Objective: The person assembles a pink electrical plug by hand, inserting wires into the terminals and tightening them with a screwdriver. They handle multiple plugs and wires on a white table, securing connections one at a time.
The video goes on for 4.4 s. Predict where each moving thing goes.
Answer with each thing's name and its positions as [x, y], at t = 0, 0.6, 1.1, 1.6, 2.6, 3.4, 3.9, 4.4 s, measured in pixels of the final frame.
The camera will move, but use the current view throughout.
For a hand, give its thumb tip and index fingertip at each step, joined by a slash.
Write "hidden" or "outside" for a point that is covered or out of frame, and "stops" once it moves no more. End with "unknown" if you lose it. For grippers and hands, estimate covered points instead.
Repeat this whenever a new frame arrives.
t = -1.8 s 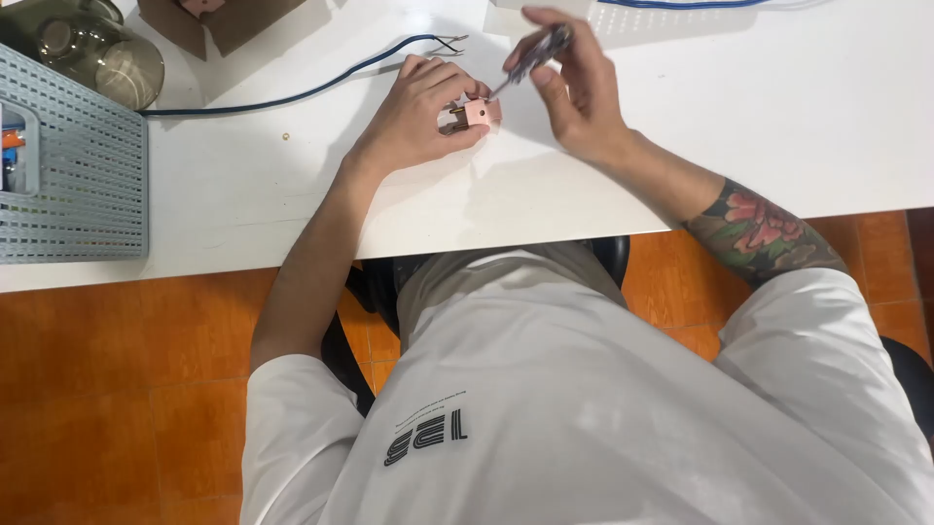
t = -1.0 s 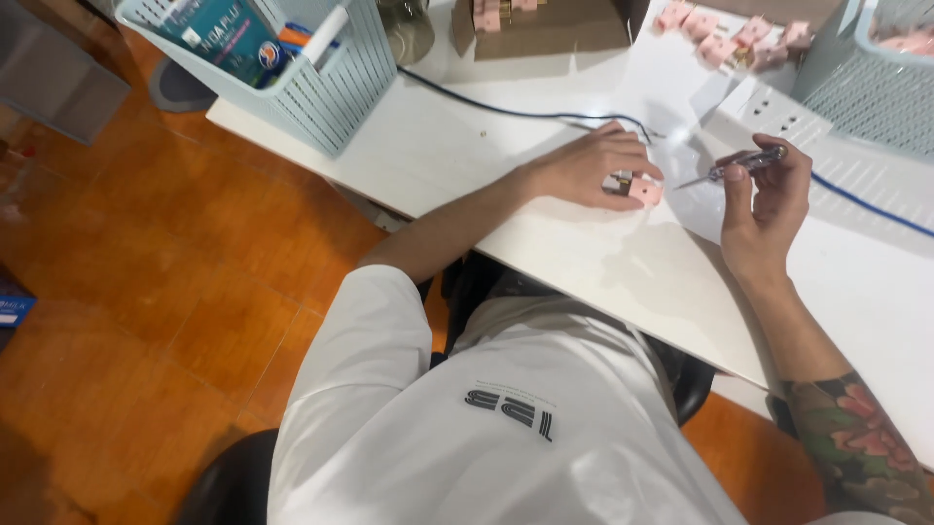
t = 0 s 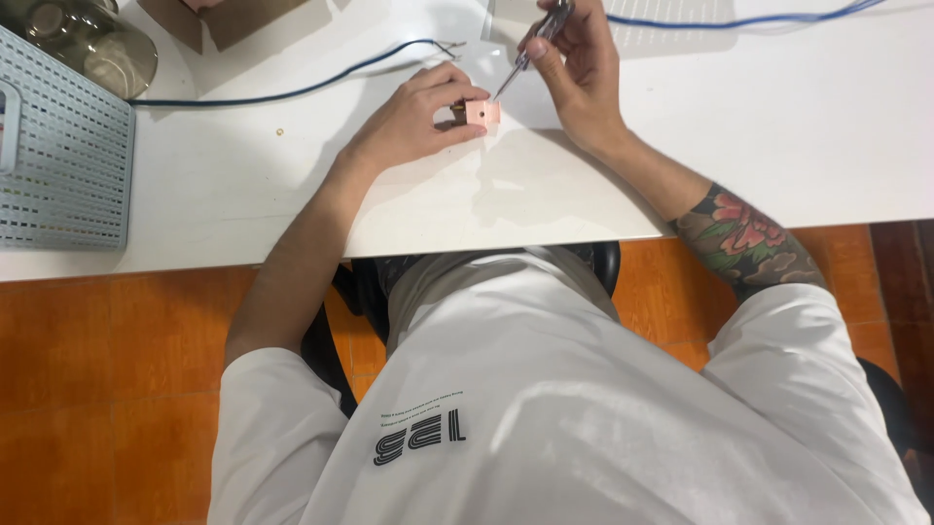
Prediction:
clear-handled screwdriver: [534, 47] [508, 72] [490, 71] [496, 71] [490, 75] [497, 81] stops
left hand: [480, 130]/[486, 97] [488, 129]/[494, 108] [494, 134]/[481, 107] [490, 131]/[481, 111] [489, 127]/[473, 114] [490, 126]/[474, 117] [488, 128]/[481, 110] [489, 129]/[481, 114]
right hand: [531, 42]/[544, 17] [500, 84]/[514, 50] [477, 78]/[481, 23] [485, 69]/[494, 28] [486, 66]/[475, 32] [507, 55]/[482, 39] [487, 71]/[478, 47] [486, 81]/[472, 46]

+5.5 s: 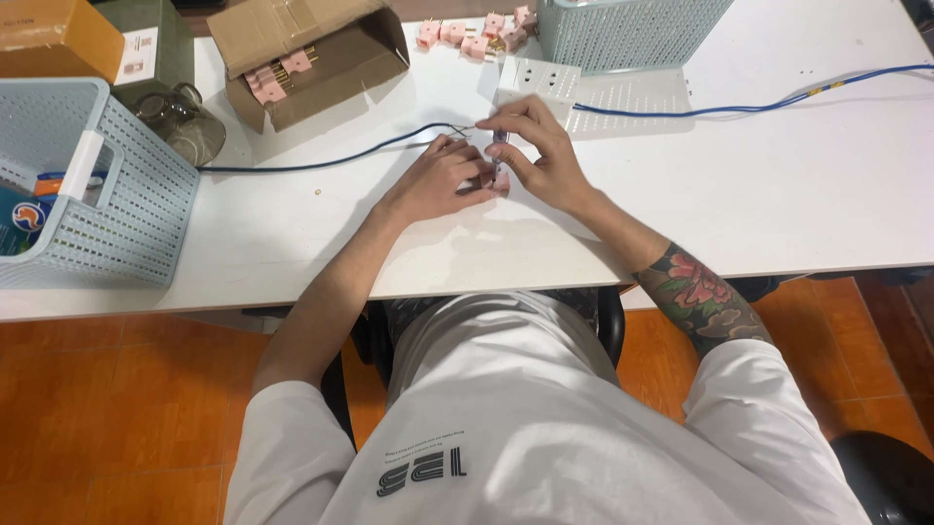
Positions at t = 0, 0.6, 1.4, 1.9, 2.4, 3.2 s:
right hand: [490, 147]/[481, 127] [499, 139]/[494, 104] [495, 139]/[486, 102] [489, 139]/[484, 109] [493, 141]/[486, 112] [495, 143]/[481, 125]

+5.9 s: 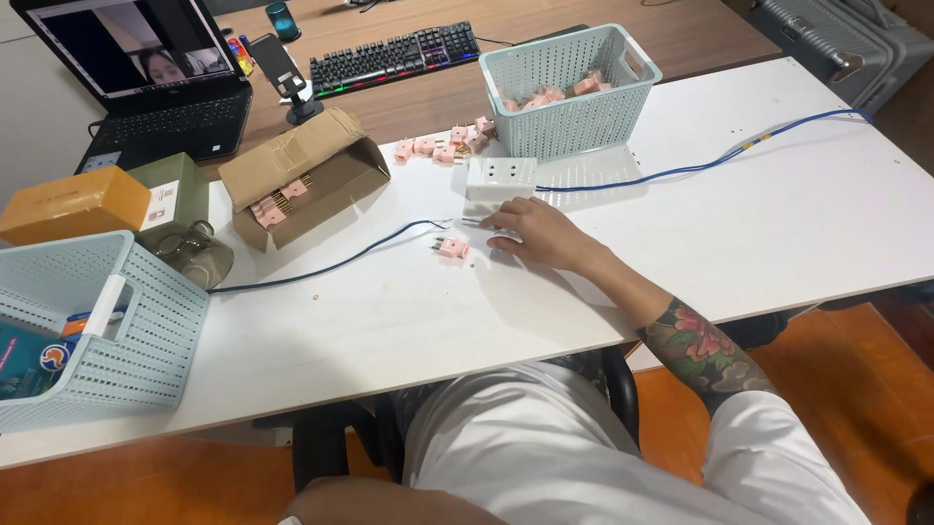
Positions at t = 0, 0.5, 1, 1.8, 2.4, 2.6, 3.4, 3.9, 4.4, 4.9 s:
pink plug body with brass pins: [451, 249] [451, 249] [451, 249] [445, 232] [410, 194] [406, 193] [452, 209] [462, 221] [467, 224] [476, 259]
pink plug cover: [457, 248] [457, 248] [457, 248] [449, 231] [410, 190] [406, 189] [455, 207] [469, 220] [484, 200] [503, 208]
right hand: [490, 242]/[486, 226] [481, 244]/[478, 232] [477, 244]/[475, 240] [482, 265]/[470, 262] [487, 260]/[468, 253] [482, 271]/[466, 260] [476, 220]/[469, 190] [478, 231]/[478, 216] [495, 203]/[493, 204] [512, 202]/[521, 206]

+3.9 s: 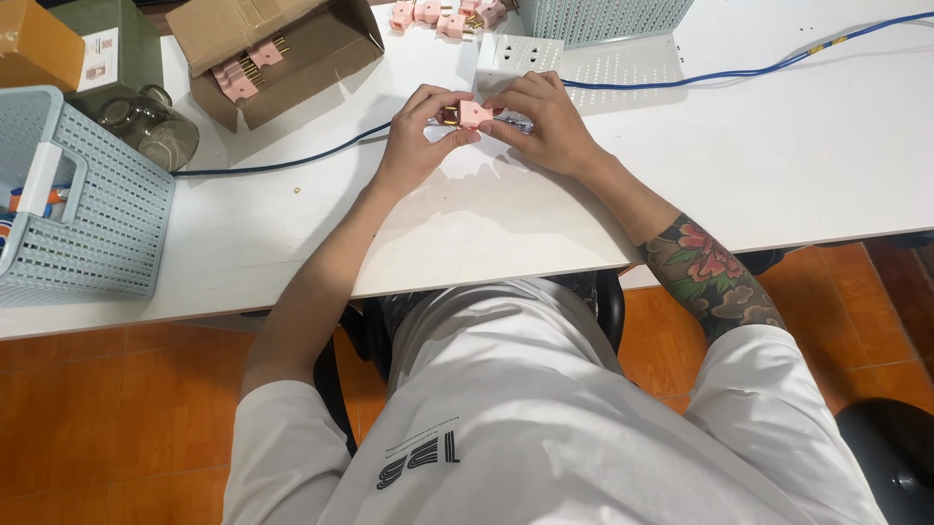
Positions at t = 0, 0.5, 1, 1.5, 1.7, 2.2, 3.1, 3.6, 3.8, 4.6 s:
pink plug body with brass pins: [466, 115] [471, 119] [477, 164] stops
pink plug cover: [474, 114] [493, 90] [514, 103] stops
clear-handled screwdriver: [509, 124] [509, 124] [509, 124] [509, 124] [522, 113] [542, 62] [500, 113] [493, 120] [488, 123] [471, 129]
left hand: [478, 134]/[473, 99] [475, 130]/[465, 94] [467, 154]/[486, 107] [484, 175]/[480, 153] [485, 174]/[483, 152] [486, 171]/[483, 159] stops
right hand: [483, 129]/[484, 111] [505, 97]/[503, 98] [524, 99]/[533, 105] [532, 111]/[536, 109] [531, 133]/[531, 101] [535, 64]/[537, 55] [486, 127]/[500, 106] [492, 111]/[480, 96] [478, 117]/[476, 101] [484, 122]/[469, 100]

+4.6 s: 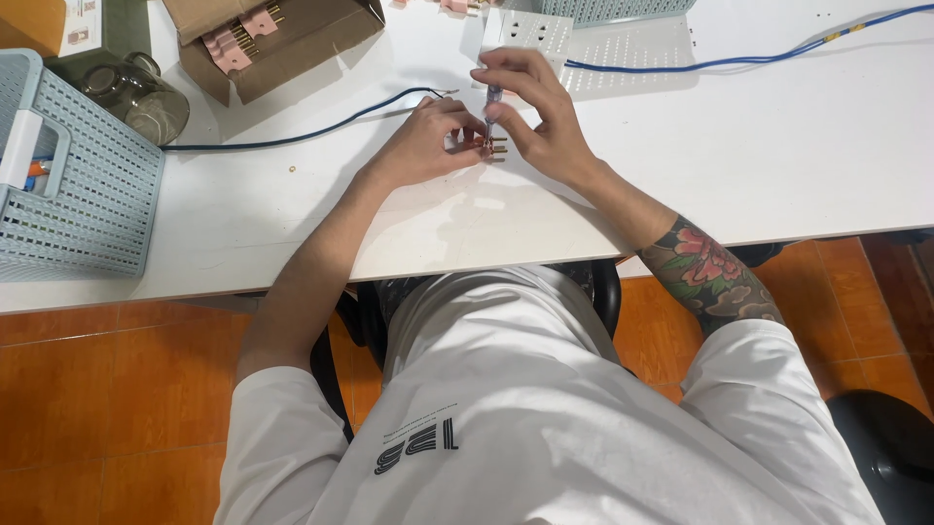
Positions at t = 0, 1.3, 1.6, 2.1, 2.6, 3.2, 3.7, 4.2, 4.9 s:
clear-handled screwdriver: [492, 106] [506, 88] [500, 93] [499, 98] [496, 101] [496, 100] [496, 104] stops
left hand: [489, 154]/[483, 146] [455, 128]/[455, 110] [478, 162]/[475, 135] [480, 158]/[470, 140] stops
right hand: [490, 103]/[475, 79] [505, 74]/[508, 40] [498, 83]/[495, 50] [499, 88]/[489, 58] [499, 88]/[488, 53] [496, 88]/[484, 59] [489, 98]/[485, 65] stops

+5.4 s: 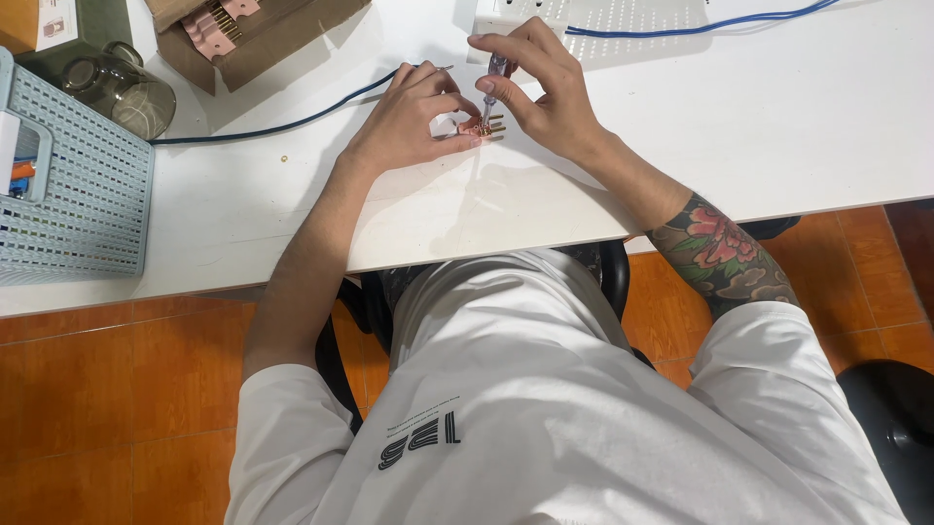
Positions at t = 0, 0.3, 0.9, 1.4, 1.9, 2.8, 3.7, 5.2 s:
clear-handled screwdriver: [492, 86] [495, 81] [490, 87] [519, 34] [484, 69] stops
left hand: [480, 140]/[474, 123] [480, 139]/[473, 124] [480, 144]/[475, 120] [416, 64]/[415, 43] [454, 66]/[443, 86] [458, 79]/[448, 102] [444, 68]/[439, 90] [438, 58]/[438, 88]
right hand: [479, 78]/[475, 43] [481, 72]/[480, 34] [489, 78]/[472, 32] [519, 41]/[522, 43] [495, 80]/[492, 64] [476, 80]/[483, 83] [483, 74]/[486, 70] [462, 80]/[467, 69]

